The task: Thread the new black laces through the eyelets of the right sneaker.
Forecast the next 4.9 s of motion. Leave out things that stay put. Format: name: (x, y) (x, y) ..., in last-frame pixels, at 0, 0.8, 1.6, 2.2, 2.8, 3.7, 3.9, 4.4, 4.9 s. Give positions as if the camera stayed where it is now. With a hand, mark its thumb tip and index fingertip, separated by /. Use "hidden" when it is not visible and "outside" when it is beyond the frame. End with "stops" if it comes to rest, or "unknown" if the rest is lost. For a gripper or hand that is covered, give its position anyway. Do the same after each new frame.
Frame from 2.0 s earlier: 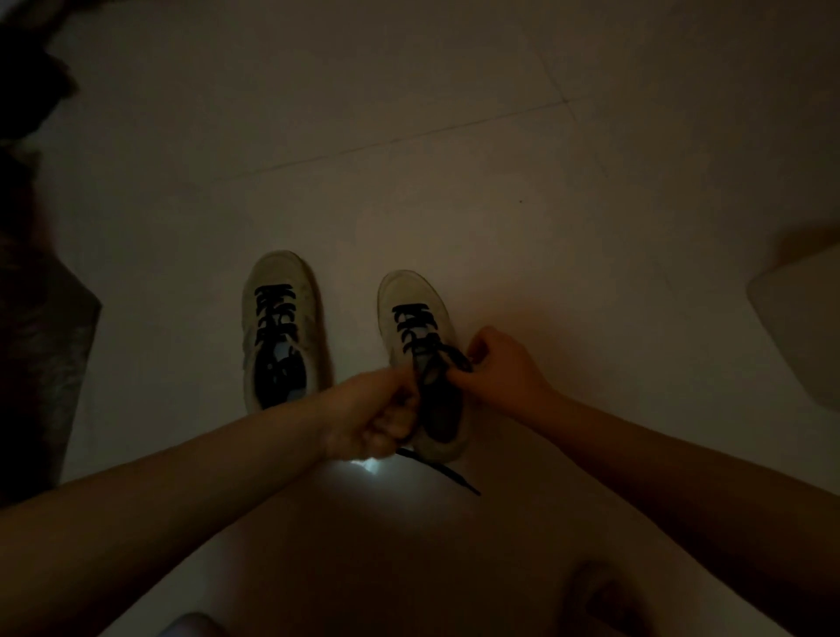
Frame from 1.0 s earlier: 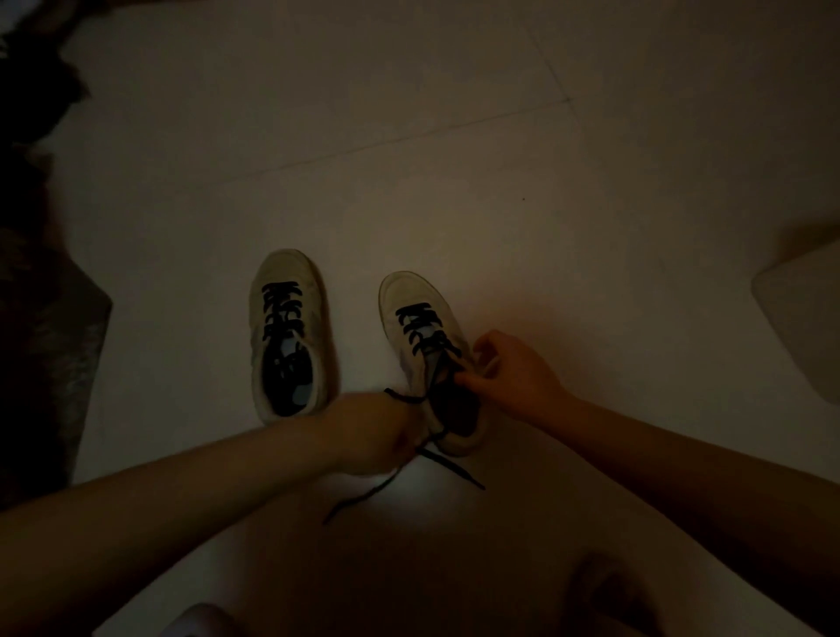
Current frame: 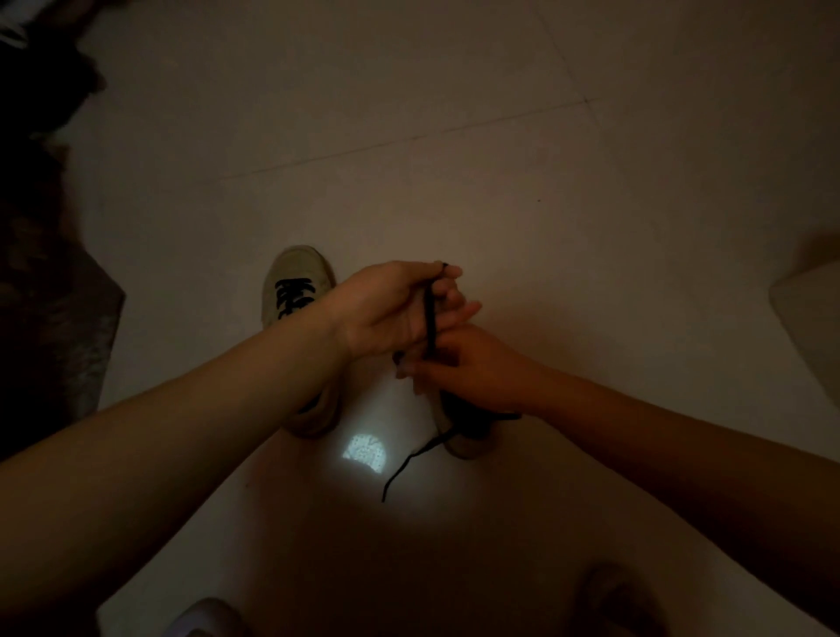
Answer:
beige sneaker: (459, 427) (445, 367) (438, 363) (441, 357) (444, 358) (447, 336) stops
black shoelace: (430, 322) (444, 324) (431, 329) (439, 328) (446, 340) (456, 334) (452, 333) (445, 327) (445, 328)
left hand: (449, 263)/(467, 272) (445, 345)/(434, 330) (412, 363)/(413, 370) (441, 355)/(424, 356) (438, 345)/(422, 330) (443, 367)/(452, 342) (450, 401)/(458, 386) (464, 469)/(471, 456) (451, 392)/(446, 379)
right hand: (400, 363)/(408, 383) (439, 276)/(426, 308) (444, 364)/(438, 356) (456, 359)/(455, 362) (486, 367)/(486, 375) (492, 308)/(496, 331) (485, 308)/(489, 341) (479, 370)/(482, 381) (463, 391)/(491, 400)

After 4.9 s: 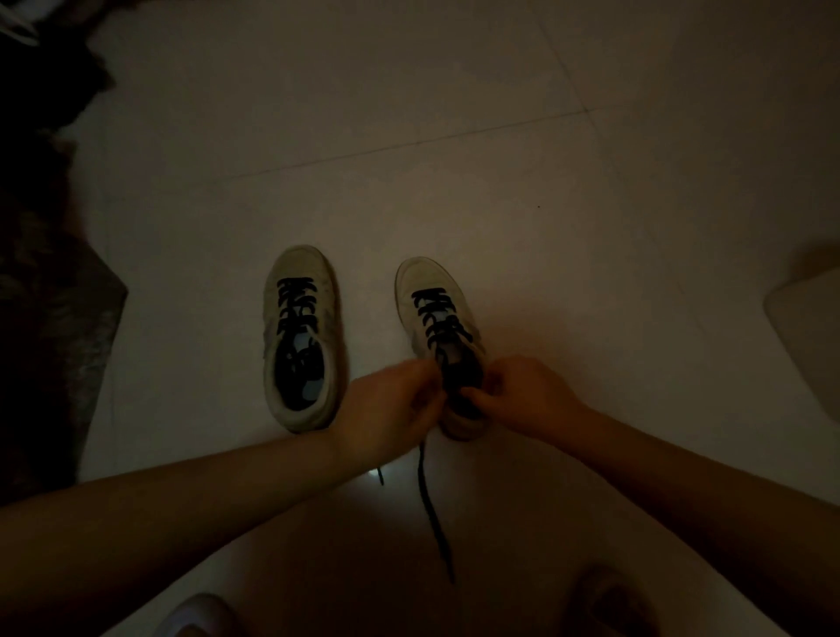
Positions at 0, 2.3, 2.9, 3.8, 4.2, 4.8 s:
beige sneaker: (442, 341) (427, 338) (420, 339) stops
black shoelace: (444, 328) (434, 324) (426, 327) stops
left hand: (448, 392)/(444, 379) (402, 322)/(408, 337) (400, 329)/(423, 327) (402, 330)/(419, 335) (399, 334)/(418, 337) (395, 322)/(401, 332)
right hand: (460, 392)/(488, 401) (450, 298)/(448, 305) (450, 313)/(450, 310) (446, 314)/(455, 323) (455, 313)/(460, 313) (439, 322)/(448, 334)

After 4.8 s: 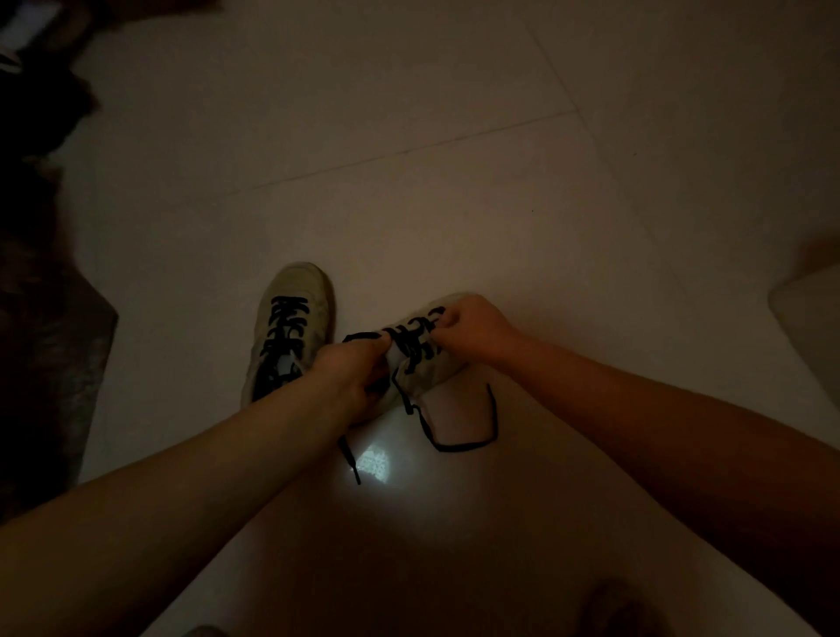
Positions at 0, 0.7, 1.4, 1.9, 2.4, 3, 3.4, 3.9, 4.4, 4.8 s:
black shoelace: (416, 340) (412, 339) (414, 338) (415, 341) (412, 339) (417, 343) (418, 343) (418, 353) (428, 354) (426, 353)
left hand: (389, 337)/(395, 348) (386, 346)/(382, 349) (383, 325)/(386, 338) (393, 338)/(392, 344) (390, 339)/(398, 340) (401, 348)/(408, 352) (399, 348)/(403, 351) (406, 358)/(407, 358) (406, 352)/(408, 358) (402, 349)/(401, 360)
right hand: (434, 335)/(444, 347) (433, 328)/(433, 325) (422, 311)/(424, 311) (426, 315)/(438, 323) (420, 348)/(429, 359) (427, 341)/(440, 343) (428, 340)/(438, 352) (431, 347)/(431, 348) (429, 333)/(438, 342) (428, 332)/(443, 340)

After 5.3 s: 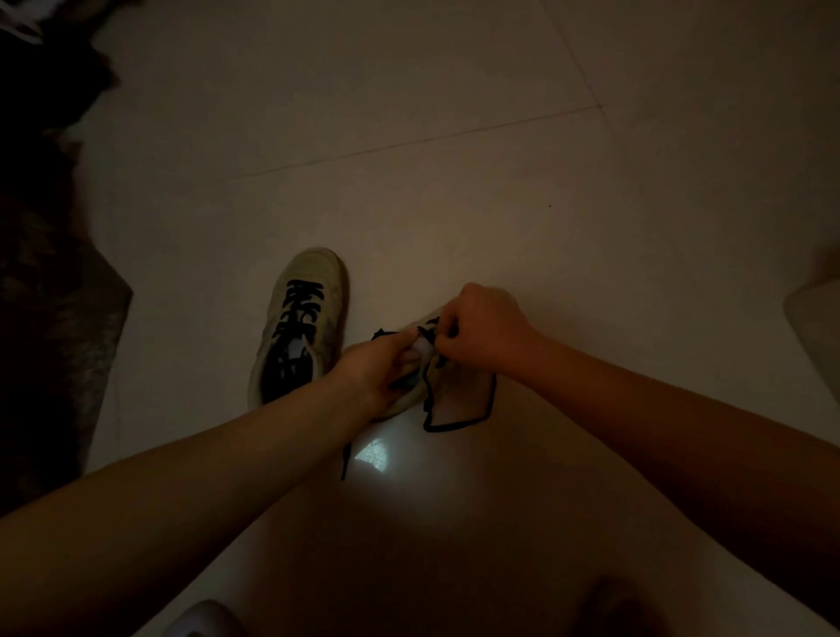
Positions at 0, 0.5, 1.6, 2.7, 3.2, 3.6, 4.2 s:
beige sneaker: (427, 355) (431, 353) (428, 350) (435, 356) (442, 354) (457, 352) (458, 353)
black shoelace: (429, 336) (437, 342) (434, 337) (445, 333) (447, 328) (457, 329) (455, 336)
left hand: (418, 333)/(419, 340) (419, 346)/(420, 345) (415, 344)/(419, 342) (394, 324)/(390, 311) (385, 334)/(378, 359) (421, 343)/(418, 371) (378, 346)/(378, 373)
right hand: (440, 333)/(444, 335) (434, 325)/(448, 341) (432, 325)/(451, 339) (431, 401)/(445, 416) (495, 350)/(490, 372) (493, 363)/(483, 388) (548, 363)/(543, 374)

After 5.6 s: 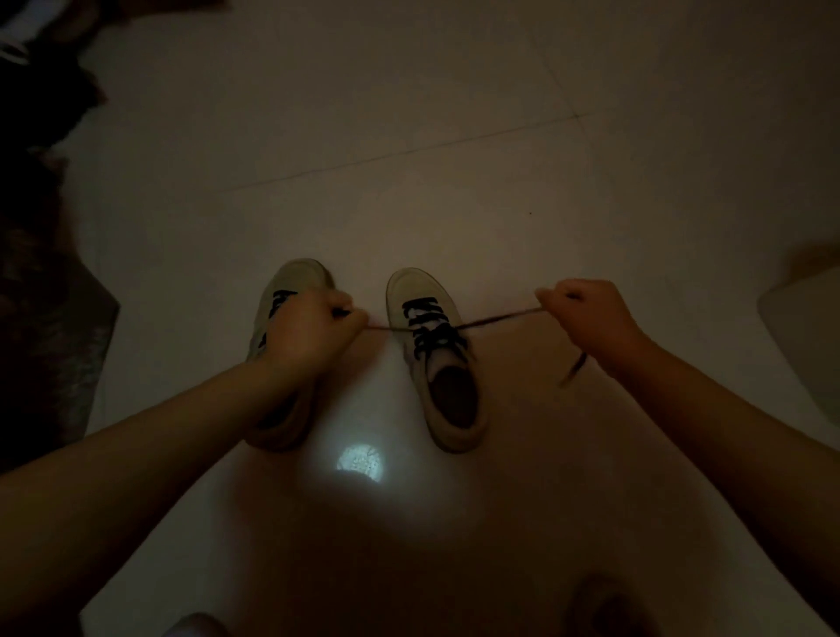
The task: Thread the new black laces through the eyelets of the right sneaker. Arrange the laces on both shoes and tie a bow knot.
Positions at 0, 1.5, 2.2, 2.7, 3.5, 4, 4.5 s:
beige sneaker: (272, 328) (272, 328) (272, 328) (272, 328) (256, 368) (247, 371) (254, 372)
black shoelace: (280, 302) (280, 302) (280, 302) (280, 302) (280, 302) (293, 347) (292, 352)
left hand: (362, 304)/(345, 330) (431, 353)/(446, 366) (400, 335)/(385, 362) (359, 345)/(373, 331) (271, 382)/(272, 343) (243, 378)/(267, 347) (246, 379)/(266, 356)
right hand: (538, 289)/(570, 310) (457, 309)/(475, 337) (482, 336)/(498, 347) (470, 336)/(479, 337) (313, 385)/(322, 328) (316, 315)/(327, 315) (324, 315)/(334, 329)

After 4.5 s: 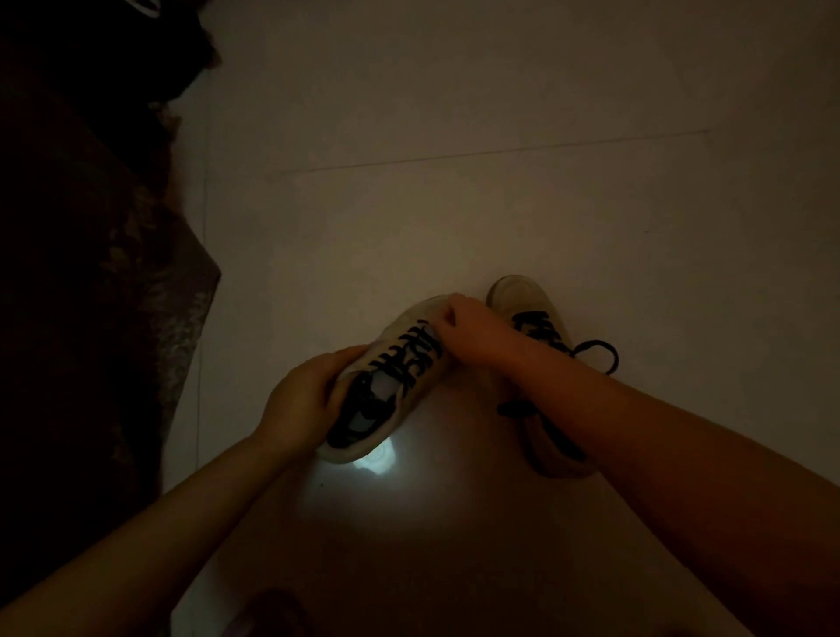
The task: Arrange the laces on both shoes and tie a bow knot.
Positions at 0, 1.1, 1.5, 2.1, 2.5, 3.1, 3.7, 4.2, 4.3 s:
left hand: (357, 372)/(369, 348) (377, 357)/(393, 361) (371, 359)/(387, 361) (368, 358)/(387, 362) (372, 358)/(390, 362) (372, 354)/(388, 362) (373, 355)/(390, 359) stops
right hand: (433, 316)/(441, 332) (425, 343)/(436, 351) (447, 332)/(453, 344) (435, 337)/(444, 352) (416, 335)/(422, 344) (415, 334)/(424, 337) (422, 343)/(420, 356) (411, 344)/(421, 362) (410, 344)/(416, 355)

